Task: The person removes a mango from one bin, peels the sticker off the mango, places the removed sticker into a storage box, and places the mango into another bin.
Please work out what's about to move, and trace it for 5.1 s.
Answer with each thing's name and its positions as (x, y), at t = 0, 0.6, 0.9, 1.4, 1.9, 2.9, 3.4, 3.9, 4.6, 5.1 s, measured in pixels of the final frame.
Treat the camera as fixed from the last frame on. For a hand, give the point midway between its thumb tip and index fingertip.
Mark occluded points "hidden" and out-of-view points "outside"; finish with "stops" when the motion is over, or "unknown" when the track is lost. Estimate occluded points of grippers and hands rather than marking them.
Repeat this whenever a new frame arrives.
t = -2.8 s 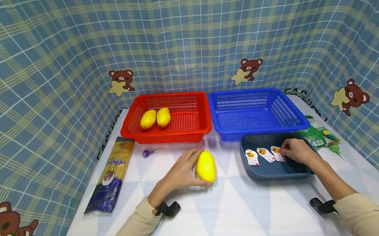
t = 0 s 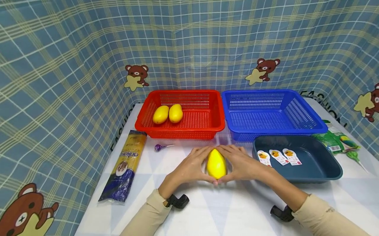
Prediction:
yellow mango: (216, 164) (217, 164) (217, 165) (221, 154) (217, 124) (192, 100) (187, 105) (186, 107) (187, 111) (188, 114)
left hand: (214, 165) (169, 122) (148, 119) (143, 124) stops
right hand: (214, 165) (215, 165) (216, 165) (220, 156) (217, 126) (190, 101) (185, 106) (184, 106) (185, 110) (186, 112)

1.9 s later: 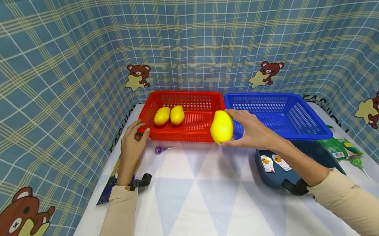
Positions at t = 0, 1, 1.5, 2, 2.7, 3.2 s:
yellow mango: (221, 127) (195, 102) (189, 107) (188, 108) (189, 113) (190, 115)
right hand: (221, 129) (193, 103) (188, 107) (186, 107) (187, 111) (189, 113)

